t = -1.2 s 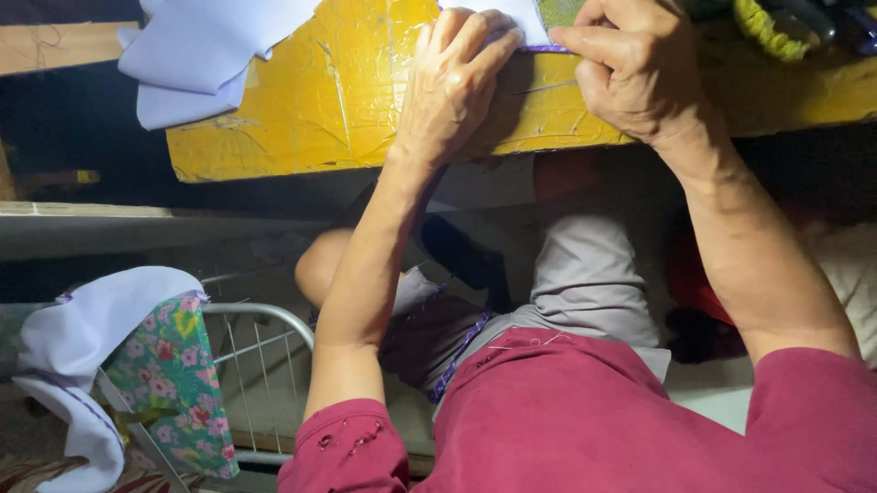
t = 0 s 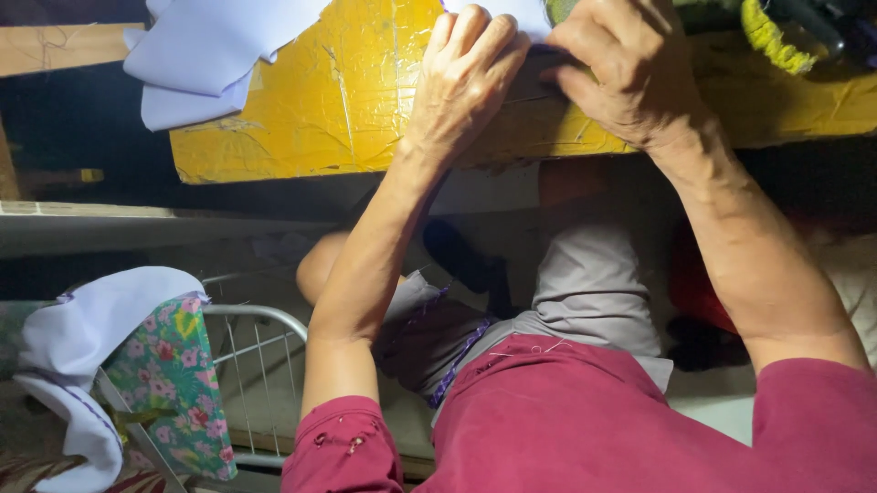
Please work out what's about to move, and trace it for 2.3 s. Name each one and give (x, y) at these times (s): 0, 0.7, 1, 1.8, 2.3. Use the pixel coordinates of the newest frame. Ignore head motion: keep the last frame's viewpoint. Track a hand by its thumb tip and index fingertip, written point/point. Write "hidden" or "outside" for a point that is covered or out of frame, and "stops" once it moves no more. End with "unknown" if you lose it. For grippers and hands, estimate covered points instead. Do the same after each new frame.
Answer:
white fabric piece with purple trim: (518, 11) (527, 10) (515, 7) (500, 10) outside
left hand: (511, 35)/(522, 34) (513, 34)/(529, 29) (518, 33)/(527, 33) (513, 62)/(530, 48) (496, 65)/(532, 42)
right hand: (559, 45)/(563, 45) (579, 13)/(574, 50) (578, 14)/(571, 48) (583, 59)/(570, 66) (587, 66)/(550, 56)

